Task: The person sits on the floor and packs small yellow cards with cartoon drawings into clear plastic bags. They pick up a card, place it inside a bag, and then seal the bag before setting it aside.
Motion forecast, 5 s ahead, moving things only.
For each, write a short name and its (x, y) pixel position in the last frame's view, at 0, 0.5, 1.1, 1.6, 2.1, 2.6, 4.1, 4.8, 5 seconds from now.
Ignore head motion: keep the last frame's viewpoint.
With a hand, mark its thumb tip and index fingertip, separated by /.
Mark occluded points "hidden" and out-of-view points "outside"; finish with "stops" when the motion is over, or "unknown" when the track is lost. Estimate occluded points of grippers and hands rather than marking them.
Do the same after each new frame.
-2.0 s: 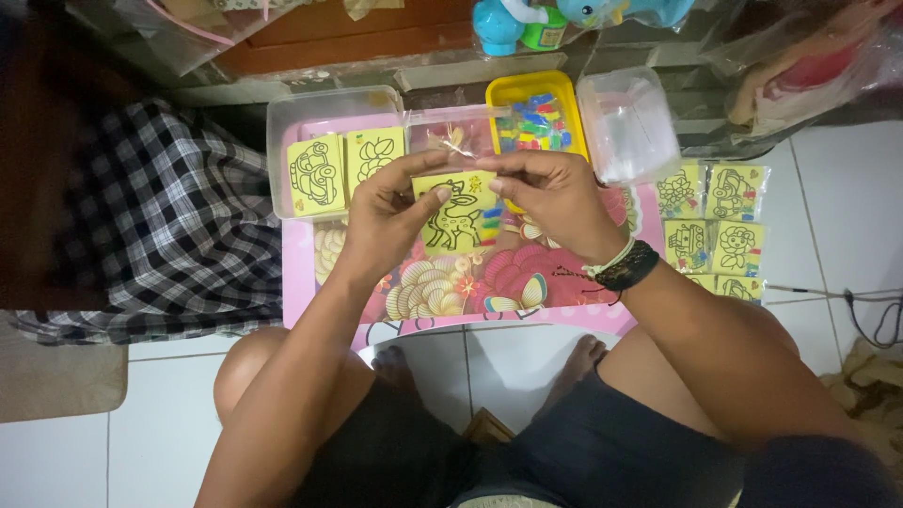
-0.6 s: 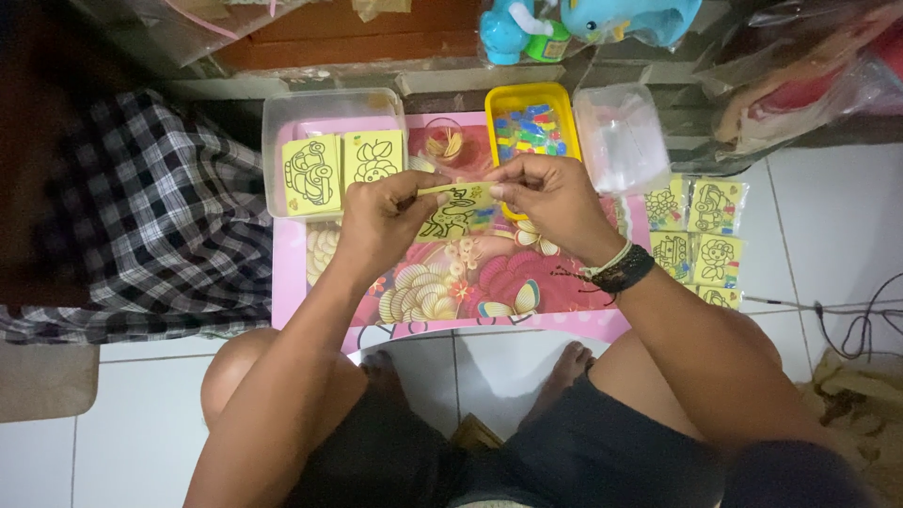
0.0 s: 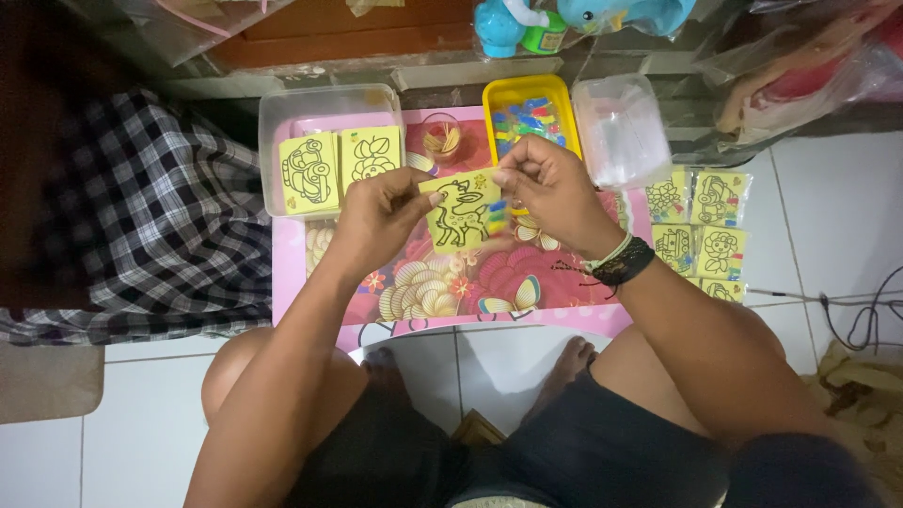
bagged yellow deer card: (464, 209) (473, 186) (761, 150) (728, 244) (611, 247) (612, 251) hidden hidden hidden
clear plastic bag: hidden hidden hidden hidden hidden hidden hidden (601, 144) (464, 232)
left hand: (434, 201)/(437, 191) (438, 167)/(435, 169) (532, 170)/(532, 160) (518, 164)/(522, 161) (495, 158)/(498, 155) (479, 164)/(482, 160) (366, 220)/(368, 210) (389, 213)/(381, 188) (485, 266)/(465, 186)
right hand: (495, 175)/(495, 170) (502, 178)/(507, 169) (755, 154)/(775, 164) (757, 246)/(759, 243) (636, 249)/(633, 255) (627, 249)/(637, 256) (631, 168)/(618, 120) (599, 136)/(601, 141) (476, 223)/(482, 225)

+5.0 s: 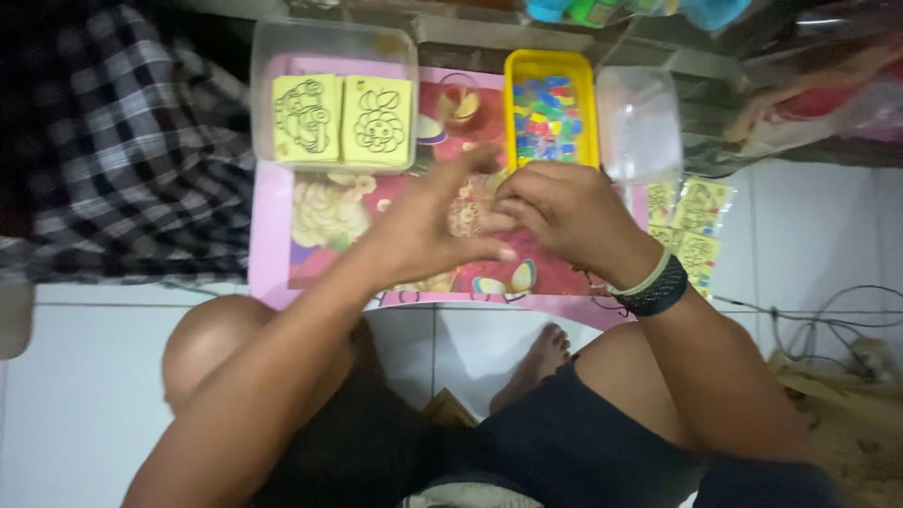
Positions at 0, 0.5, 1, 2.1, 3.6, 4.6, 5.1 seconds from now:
clear plastic bag: (490, 206) (485, 192) (491, 191) (499, 193) (488, 163) (485, 163) (490, 191)
left hand: (513, 244)/(499, 156) (476, 201)/(489, 178) (477, 201)/(486, 181) (481, 214)/(483, 148) (477, 187)/(475, 176) (470, 180)/(462, 167) (473, 175)/(473, 159)
right hand: (504, 198)/(510, 201) (507, 166)/(501, 156) (507, 164)/(499, 161) (522, 163)/(519, 114) (512, 172)/(526, 108) (517, 163)/(524, 128) (520, 178)/(507, 159)

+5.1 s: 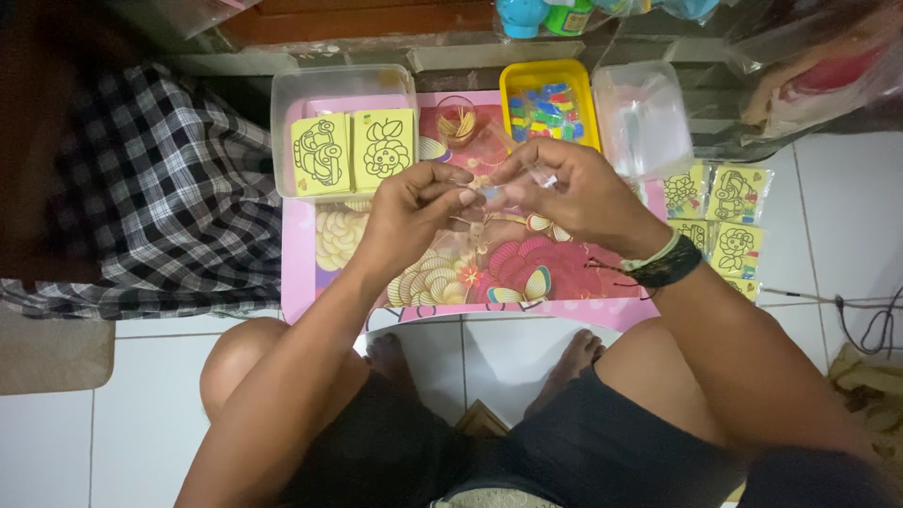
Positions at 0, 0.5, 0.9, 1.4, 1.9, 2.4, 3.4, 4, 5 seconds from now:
clear plastic bag: (485, 206) (468, 258) (483, 222) (465, 248) (379, 259) (377, 249) (379, 251) (385, 251) (378, 247)
left hand: (469, 193)/(470, 177) (492, 224)/(497, 252) (471, 224)/(468, 128) (450, 243)/(459, 221) (359, 266)/(368, 245) (350, 269)/(360, 249) (350, 272)/(363, 250) (357, 267)/(373, 248) (351, 266)/(361, 251)
right hand: (508, 192)/(495, 175) (491, 241)/(492, 251) (511, 204)/(513, 209) (475, 233)/(470, 226) (349, 153)/(347, 112) (340, 146)/(341, 114) (359, 140)/(358, 110) (352, 123)/(349, 108) (335, 127)/(332, 116)

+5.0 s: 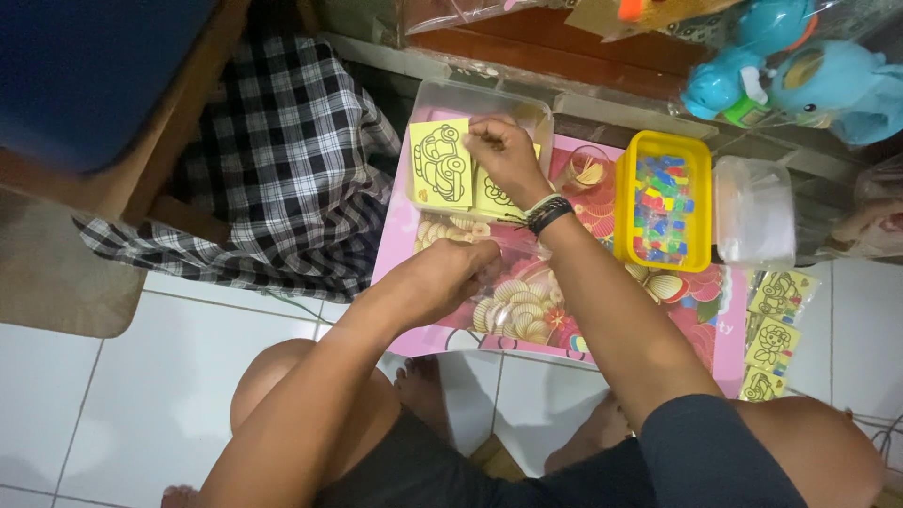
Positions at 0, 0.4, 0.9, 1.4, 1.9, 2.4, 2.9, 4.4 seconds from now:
yellow car drawing card: (442, 162) (485, 135) (788, 175) (750, 231) (744, 243) (730, 215) (736, 217) (738, 243)
clear plastic bag: (504, 277) (504, 273) (594, 261) (679, 293) (694, 288) (670, 274) (673, 283) (670, 305)
left hand: (470, 289)/(485, 276) (471, 283)/(485, 270) (553, 267)/(568, 256) (692, 283)/(669, 262) (708, 269)/(688, 262) (682, 255)/(653, 248) (689, 256)/(661, 252) (654, 285)/(666, 280)
right hand: (467, 145)/(466, 134) (511, 130)/(515, 117) (785, 191)/(805, 180) (754, 242)/(756, 245) (763, 248)/(772, 255) unknown

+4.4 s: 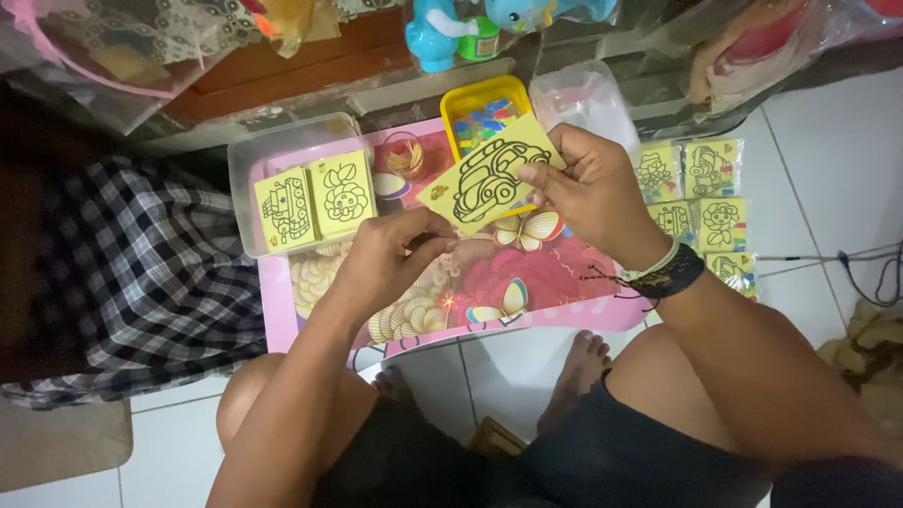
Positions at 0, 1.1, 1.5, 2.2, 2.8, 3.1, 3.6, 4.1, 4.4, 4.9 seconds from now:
yellow car drawing card: (491, 175) (497, 189) (500, 172) (468, 218) (449, 252) (458, 247) (441, 227) (409, 209) (411, 207) (402, 207)
clear plastic bag: (470, 257) (460, 257) (460, 253) (467, 242) (456, 244) (467, 233) (447, 207) (413, 189) (413, 188) (405, 188)
left hand: (448, 245)/(452, 236) (446, 240)/(438, 175) (444, 228)/(434, 171) (463, 259)/(451, 196) (466, 247)/(459, 197) (464, 258)/(462, 203) (435, 233)/(417, 140) (405, 213)/(362, 128) stops
right hand: (524, 166)/(530, 169) (531, 175)/(538, 179) (537, 167)/(540, 173) (500, 201)/(490, 195) (462, 237)/(466, 224) (473, 210)/(474, 212) (472, 195)/(488, 192) (513, 168)/(503, 149) (524, 176)/(507, 171) (517, 161)/(504, 163)

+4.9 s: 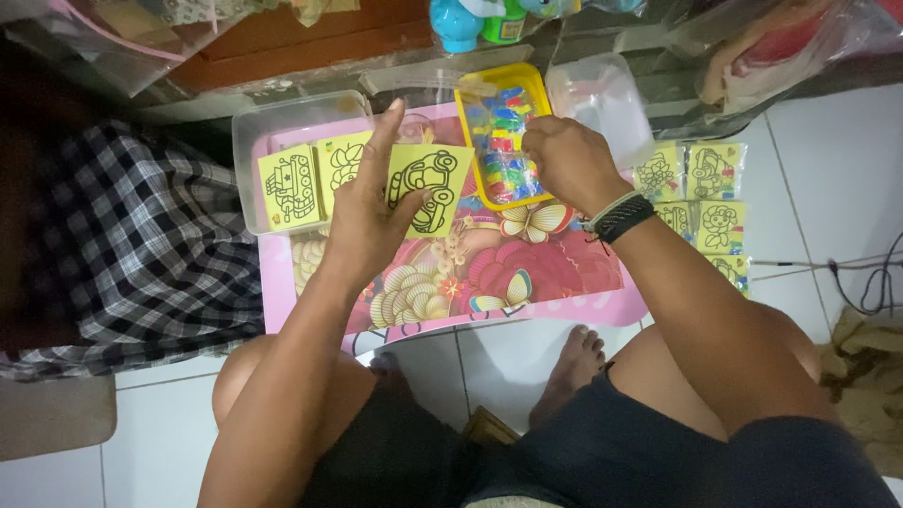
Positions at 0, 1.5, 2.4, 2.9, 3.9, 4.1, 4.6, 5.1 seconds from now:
yellow car drawing card: (426, 189) (468, 222) (471, 212) (473, 229) (476, 222) (479, 221) (375, 158) (333, 156)
clear plastic bag: (430, 169) (485, 215) (479, 205) (486, 220) (488, 213) (489, 211) (384, 136) (338, 128)
small multicolored sand packet strip: (508, 135) (514, 214) (526, 181) (516, 209) (512, 220) (509, 220) (400, 171) (361, 171)
left hand: (430, 198)/(396, 99) (466, 230)/(472, 146) (461, 223)/(467, 138) (469, 238)/(477, 157) (468, 232)/(466, 152) (468, 230)/(470, 155) (357, 174)/(351, 113) (325, 177)/(309, 131)
right hand: (534, 152)/(520, 153) (521, 213)/(520, 220) (537, 184)/(527, 172) (535, 207)/(511, 205) (518, 210)/(515, 198) (518, 195)/(516, 196) (515, 128)/(499, 110) (419, 146)/(431, 143)

